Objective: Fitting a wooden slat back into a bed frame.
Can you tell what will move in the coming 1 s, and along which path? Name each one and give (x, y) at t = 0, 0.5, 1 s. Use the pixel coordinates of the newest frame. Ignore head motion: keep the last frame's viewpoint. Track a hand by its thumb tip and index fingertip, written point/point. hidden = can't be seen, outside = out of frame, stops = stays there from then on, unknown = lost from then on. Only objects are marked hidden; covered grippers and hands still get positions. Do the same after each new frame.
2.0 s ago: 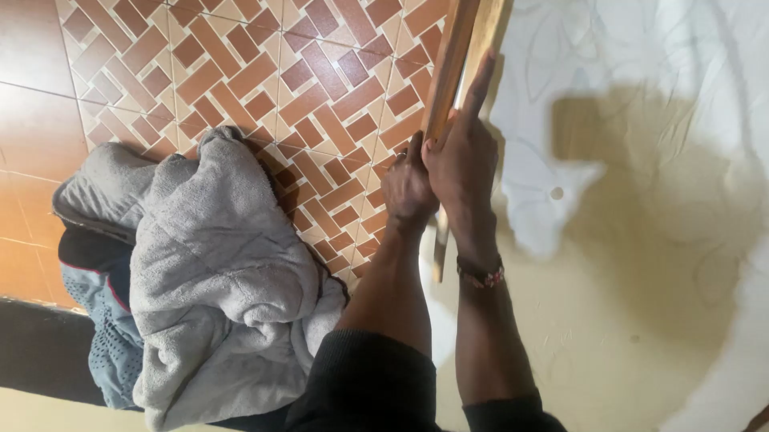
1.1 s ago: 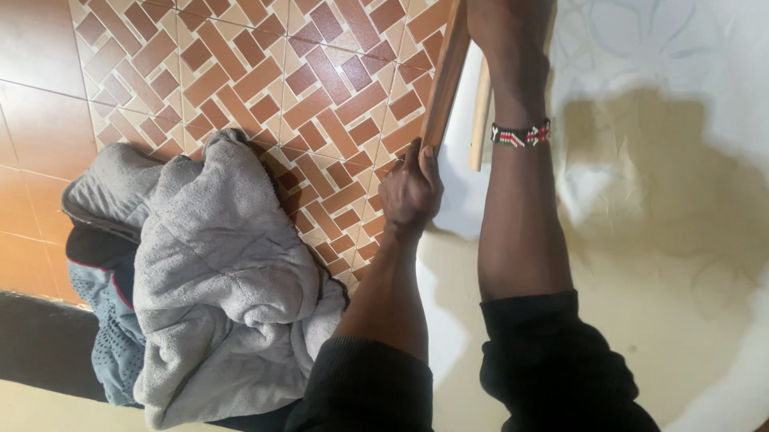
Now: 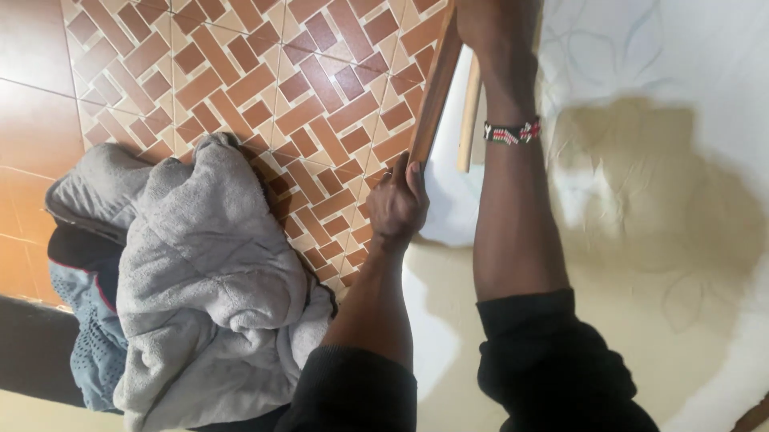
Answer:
flat wooden spatula: (478, 48) (492, 27) hidden
left hand: (412, 160)/(405, 149) (412, 162)/(404, 154) (405, 173)/(395, 163)

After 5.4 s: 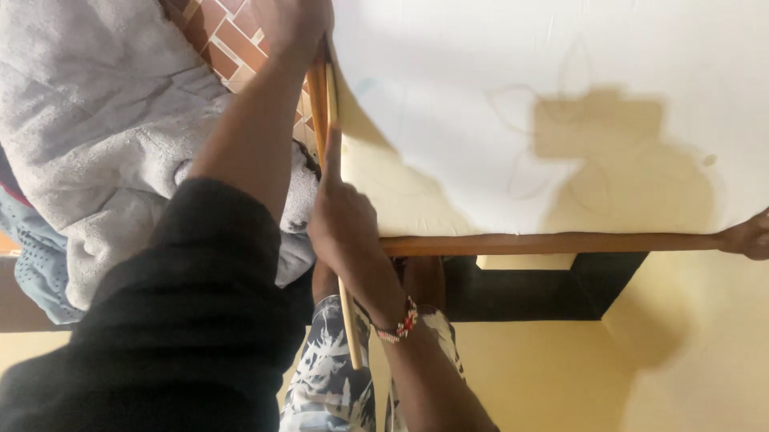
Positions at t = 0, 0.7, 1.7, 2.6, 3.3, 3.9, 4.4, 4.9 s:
flat wooden spatula: (338, 204) (351, 271) (386, 316) (398, 301) (443, 303) (464, 321) (475, 306) (447, 319)
left hand: outside (316, 14)/outside (343, 175)/(339, 166) (406, 276)/(392, 257) (452, 259)/(450, 246) (488, 280)/(476, 270) (501, 286)/(482, 284) (471, 287)/(445, 296)
right hand: (324, 209)/(352, 127) (327, 252)/(359, 201) (360, 287)/(374, 220) (428, 414)/(424, 343) (559, 364)/(536, 376) (522, 356)/(513, 384) (530, 352)/(521, 381) (470, 393)/(467, 402)

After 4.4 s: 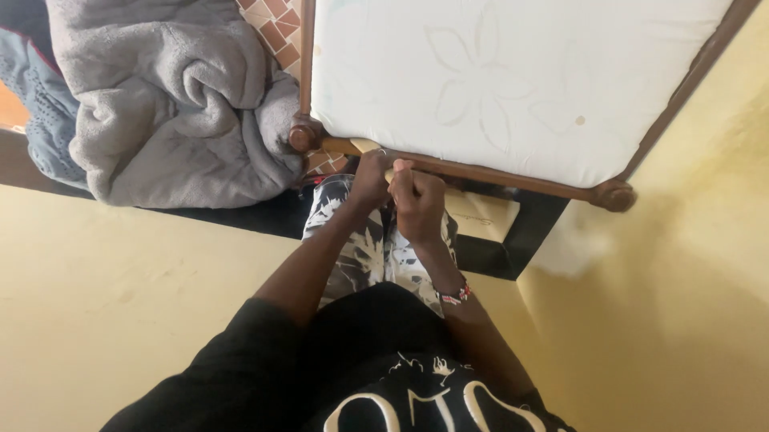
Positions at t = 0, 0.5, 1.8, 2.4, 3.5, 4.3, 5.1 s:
flat wooden spatula: (384, 168) (365, 175) (359, 176) (366, 171) (417, 182) (447, 187) (497, 199)
left hand: (411, 176)/(400, 177) (392, 176)/(374, 185) (391, 173)/(381, 183) (396, 162)/(385, 174) (434, 172)/(422, 182) (458, 185)/(451, 184) (512, 191)/(492, 200)
right hand: (401, 168)/(398, 204) (360, 183)/(361, 206) (338, 177)/(344, 206) (346, 179)/(357, 205) (412, 179)/(419, 201) (435, 197)/(441, 222) (511, 205)/(505, 233)

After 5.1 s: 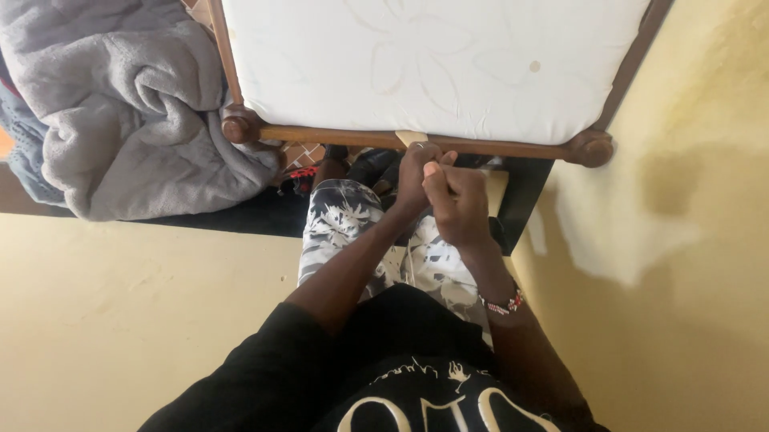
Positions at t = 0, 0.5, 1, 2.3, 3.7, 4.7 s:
flat wooden spatula: (429, 163) (427, 155) (381, 152) (234, 150) (345, 137) (327, 133)
left hand: (452, 152)/(434, 165) (451, 149)/(440, 158) (413, 153)/(402, 154) (279, 148)/(270, 151) (363, 127)/(354, 138) (354, 134)/(339, 128)
right hand: (430, 165)/(434, 199) (440, 156)/(441, 187) (378, 158)/(387, 181) (191, 157)/(214, 179) (345, 136)/(354, 167) (301, 151)/(322, 175)

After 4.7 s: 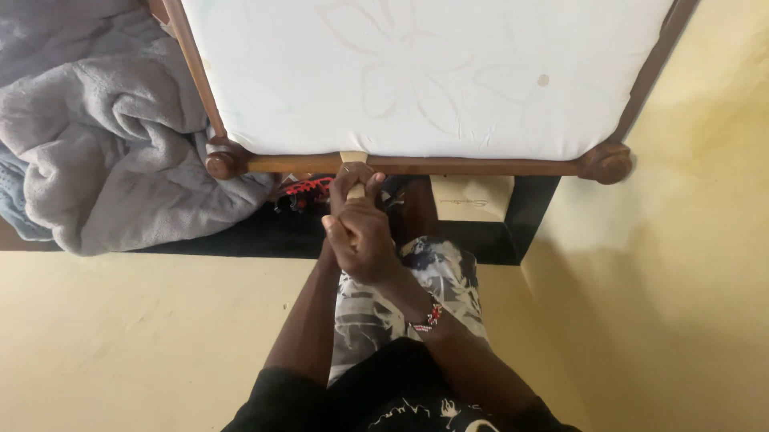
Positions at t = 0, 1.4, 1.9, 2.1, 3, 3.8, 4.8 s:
flat wooden spatula: (356, 192) (418, 204) (430, 194) (445, 191) (473, 196) (463, 199) (524, 191)
left hand: (383, 187)/(367, 181) (438, 201)/(426, 179) (397, 130)/(395, 87) (404, 135)/(412, 97) (402, 152)/(413, 118) (401, 149)/(413, 115) (407, 157)/(414, 116)
right hand: (330, 220)/(352, 240) (395, 223)/(410, 255) (406, 212)/(423, 235) (437, 215)/(446, 242) (460, 210)/(466, 241) (439, 215)/(451, 239) (508, 200)/(517, 226)

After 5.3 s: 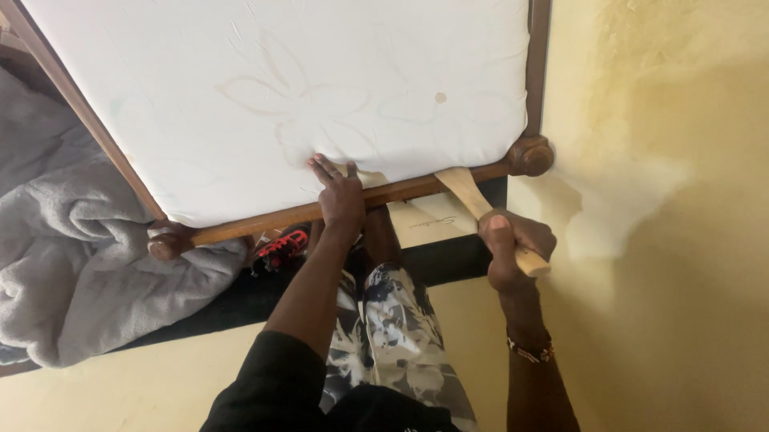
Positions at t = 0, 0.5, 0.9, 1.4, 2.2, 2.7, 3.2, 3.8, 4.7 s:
flat wooden spatula: (484, 212) (548, 205) (562, 201) (548, 211) (434, 218) (329, 250) (272, 254) (239, 243) (216, 242)
left hand: (344, 189)/(346, 159) (409, 210)/(417, 169) (444, 223)/(435, 166) (539, 210)/(541, 194) (460, 209)/(452, 208) (378, 225)/(368, 236) (322, 229)/(322, 228) (298, 225)/(298, 212) (258, 224)/(250, 214)
right hand: (495, 211)/(487, 236) (569, 194)/(559, 229) (587, 194)/(578, 226) (536, 205)/(542, 229) (404, 244)/(423, 262) (263, 299)/(299, 308) (209, 296)/(239, 304) (177, 280)/(206, 309) (189, 254)/(210, 285)

